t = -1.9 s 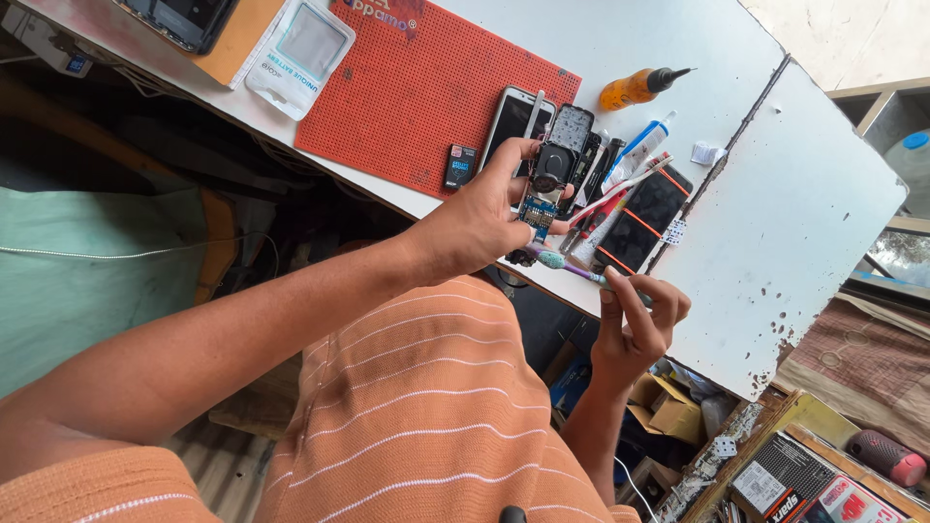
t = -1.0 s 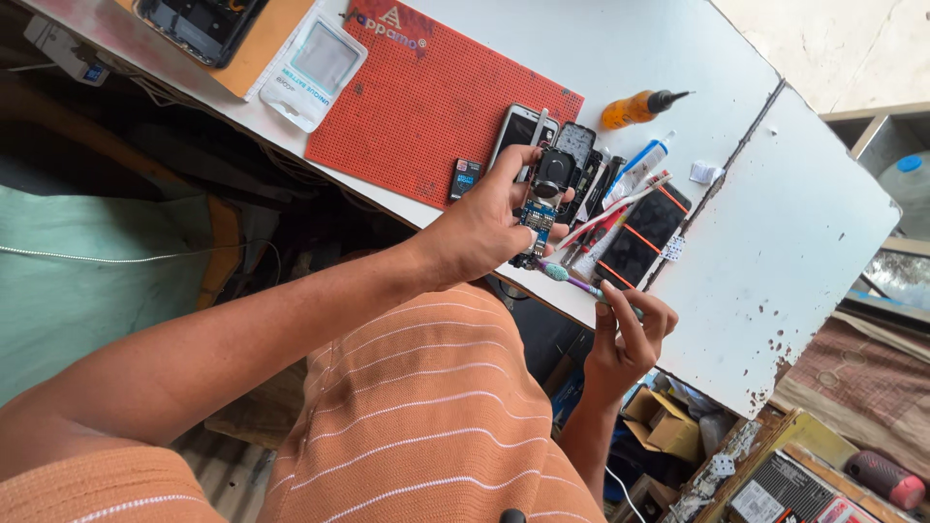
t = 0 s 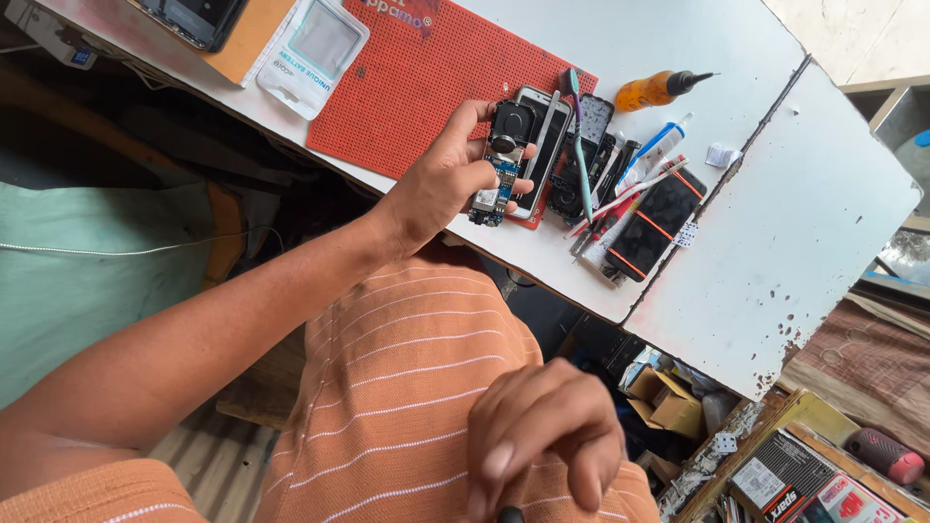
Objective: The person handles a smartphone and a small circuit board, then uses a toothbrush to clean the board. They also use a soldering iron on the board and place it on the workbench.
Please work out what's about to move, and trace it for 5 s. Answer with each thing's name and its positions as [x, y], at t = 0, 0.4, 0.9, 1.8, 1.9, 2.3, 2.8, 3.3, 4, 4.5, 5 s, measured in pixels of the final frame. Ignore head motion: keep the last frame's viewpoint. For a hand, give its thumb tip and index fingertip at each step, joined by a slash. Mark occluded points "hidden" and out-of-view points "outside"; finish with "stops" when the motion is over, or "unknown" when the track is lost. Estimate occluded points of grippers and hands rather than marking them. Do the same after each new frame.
small blue phone circuit board: [500, 164] [459, 162] [318, 385] [386, 413] [386, 409] [386, 392] [406, 283] [442, 90] [418, 144] stops
black smartphone: [510, 514] [455, 503] [431, 277] [382, 135] [382, 136] [384, 138] [384, 138] [384, 138] [384, 138] [367, 124] [408, 156]
bunch of white charging cables: hidden hidden hidden [252, 155] [252, 155] [252, 155] [252, 155] [252, 155] [252, 155] [286, 171] [315, 186]
left hand: [491, 173]/[506, 116] [445, 182]/[451, 117] [320, 391]/[289, 379] [381, 414]/[360, 406] [380, 412]/[358, 403] [384, 389]/[363, 381] [399, 302]/[378, 267] [461, 109]/[428, 81] [290, 181]/[262, 172] unknown
right hand: [582, 462]/[512, 435] [496, 496]/[459, 484] [415, 300]/[411, 296] [363, 152]/[363, 149] [363, 156]/[362, 154] [357, 243]/[347, 235] [417, 287]/[403, 256] [521, 278]/[513, 255] [342, 235]/[341, 233] [202, 115]/[216, 124] [287, 145]/[294, 144]

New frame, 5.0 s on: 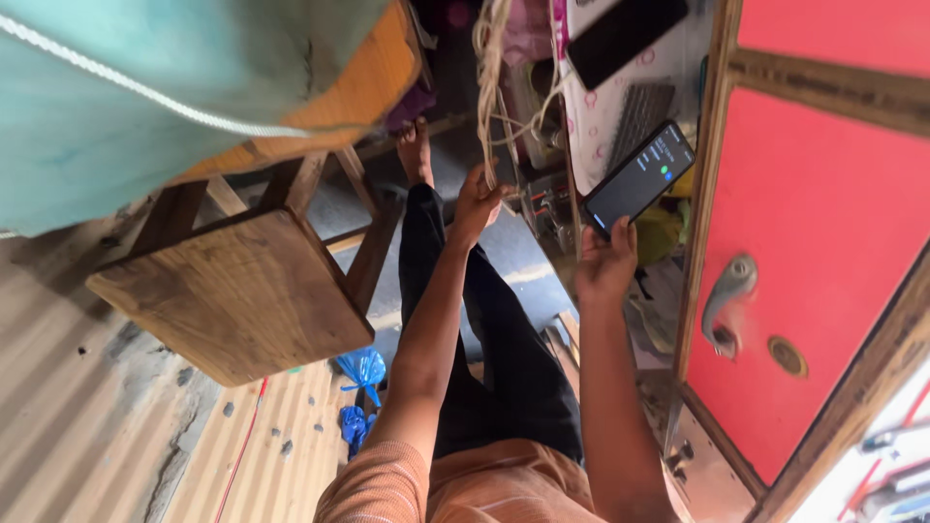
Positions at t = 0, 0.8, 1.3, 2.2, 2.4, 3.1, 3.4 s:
black smartphone: [639, 179] [625, 216] [607, 192] [602, 168] [624, 134] [620, 107] [620, 107]
bunch of white charging cables: [488, 102] [496, 198] [489, 178] [485, 149] [501, 123] [511, 97] [511, 97]
left hand: [533, 155]/[520, 109] [565, 233]/[571, 218] [554, 187]/[552, 180] [559, 157]/[547, 146] [540, 180]/[501, 156] [456, 329]/[456, 300] [451, 370]/[451, 337]
right hand: [663, 107]/[651, 103] [616, 229]/[622, 225] [573, 176]/[571, 160] [567, 135]/[588, 129] [590, 102]/[615, 96] [458, 314]/[484, 273] [466, 378]/[494, 327]

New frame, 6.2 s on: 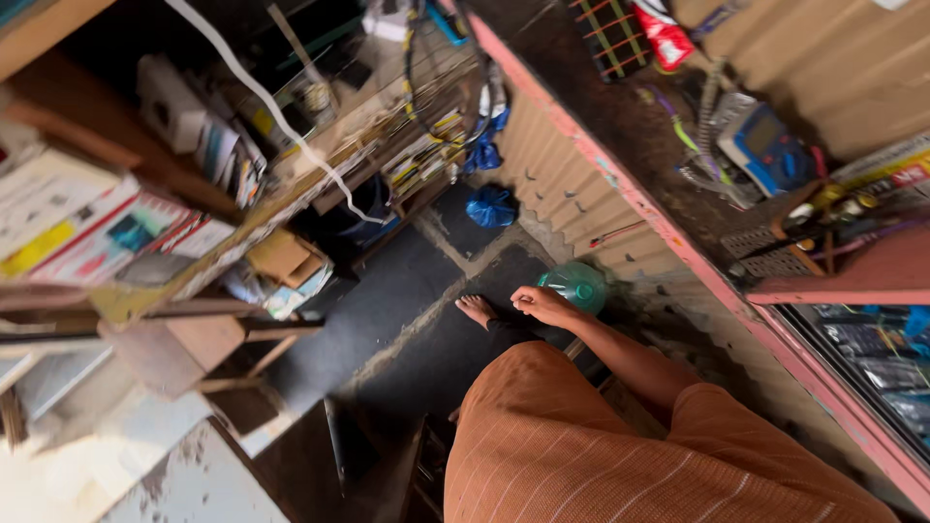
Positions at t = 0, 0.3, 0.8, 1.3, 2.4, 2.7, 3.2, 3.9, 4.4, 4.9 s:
small blue phone circuit board: hidden [381, 406] [368, 369] [378, 407] [430, 376] [433, 388] [441, 451] outside [404, 508] [418, 390]
black tweezers: hidden hidden [766, 248] [667, 139] [401, 95] [332, 165] [265, 309] [310, 485] [370, 342] [476, 190]
left hand: [361, 498]/[328, 497] [396, 401]/[374, 380] [355, 342]/[365, 330] [348, 388]/[371, 370] [389, 386]/[392, 368] [392, 400]/[395, 384] [403, 485]/[400, 467] outside [405, 507]/[388, 504] [434, 392]/[414, 371]
right hand: [506, 300]/[505, 296] [561, 274]/[554, 260] [785, 236]/[800, 236] [684, 127]/[692, 129] [395, 105]/[397, 87] [327, 159]/[323, 154] [261, 308]/[255, 303] [295, 495]/[293, 497] [349, 356]/[345, 363] [458, 187]/[446, 192]

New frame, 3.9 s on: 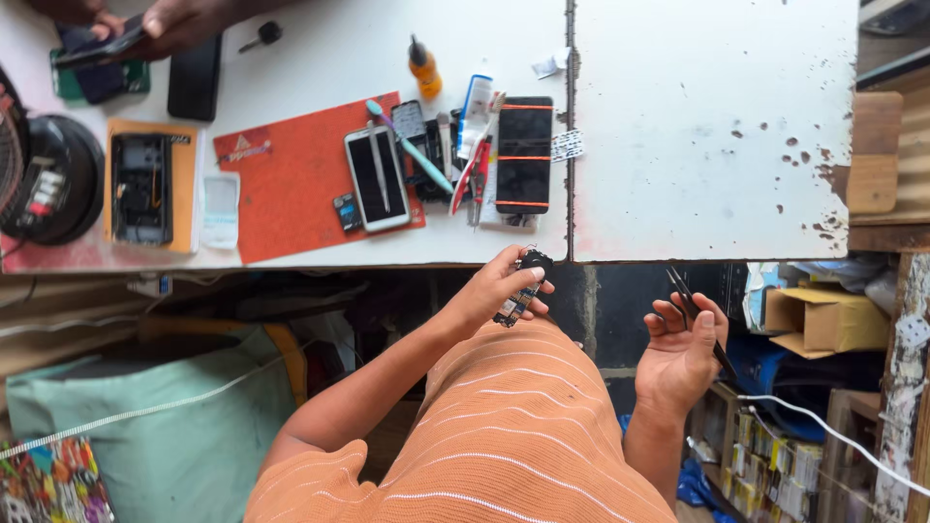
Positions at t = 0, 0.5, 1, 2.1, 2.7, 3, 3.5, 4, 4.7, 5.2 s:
small blue phone circuit board: [522, 289] [576, 319] [616, 361] [613, 361] [618, 366] [612, 365] [651, 356] [681, 377] outside outside
black tweezers: [700, 325] [765, 464] outside outside outside outside outside stops
left hand: [537, 271]/[542, 260] [584, 343]/[587, 317] [600, 372]/[626, 366] [589, 376]/[611, 372] [601, 377]/[612, 379] [598, 372]/[617, 369] [673, 359]/[672, 355] [700, 368]/[702, 369] outside outside
right hand: [712, 318]/[700, 299] [772, 439]/[760, 418] outside outside outside outside outside outside outside outside

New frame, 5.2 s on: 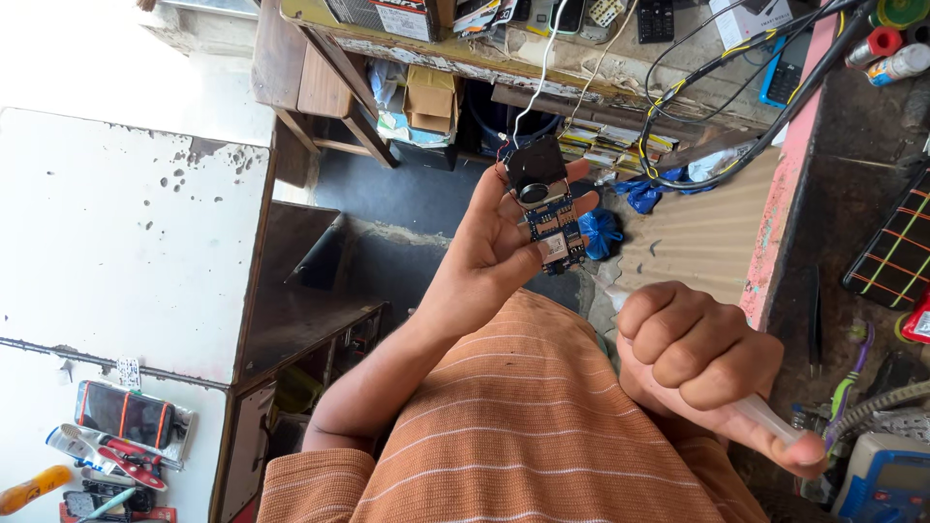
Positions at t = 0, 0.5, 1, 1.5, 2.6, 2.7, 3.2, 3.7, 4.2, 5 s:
small blue phone circuit board: [546, 208] [552, 216] [553, 215] [559, 216] [561, 214] [560, 213] [455, 228] [457, 214] [463, 218] [425, 235]
flux syringe: [700, 366] [702, 364] [704, 363] [712, 363] [713, 361] [721, 365] outside outside outside outside
left hand: [540, 253]/[547, 150] [550, 259]/[554, 159] [550, 259]/[556, 159] [555, 259]/[562, 161] [558, 257]/[565, 158] [555, 256]/[565, 158] [454, 257]/[453, 192] [453, 239]/[458, 184] [458, 243]/[463, 185] [435, 258]/[411, 206]
right hand: [837, 466]/[689, 402] [833, 455]/[687, 391] [840, 453]/[693, 393] [842, 447]/[698, 392] [845, 449]/[700, 391] [862, 452]/[713, 394] outside outside [929, 388]/outside [783, 217]/[789, 208]

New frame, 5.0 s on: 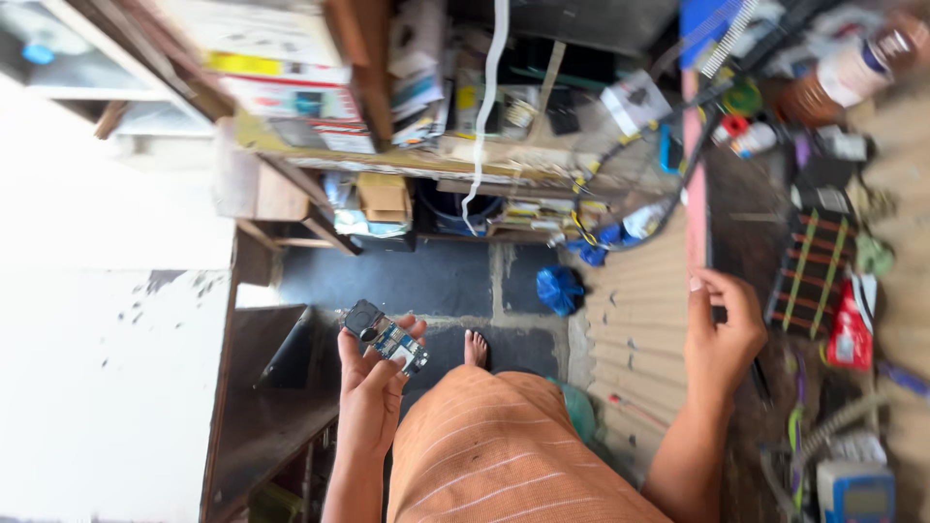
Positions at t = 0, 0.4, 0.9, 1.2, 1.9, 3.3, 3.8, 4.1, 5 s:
small blue phone circuit board: [385, 337] [330, 391] [326, 373] [337, 341] [377, 284] [419, 295] stops
green and black soldering iron: hidden hidden outside [784, 189] [661, 310] [583, 398] stops
left hand: [397, 359]/[368, 311] [348, 405]/[311, 378] [345, 386]/[312, 358] [345, 352]/[319, 325] [400, 307]/[353, 252] [442, 329]/[389, 261] stops
right hand: [701, 275]/[703, 267] outside outside [827, 221]/[797, 175] [688, 326]/[668, 299] [543, 390]/[548, 366] stops

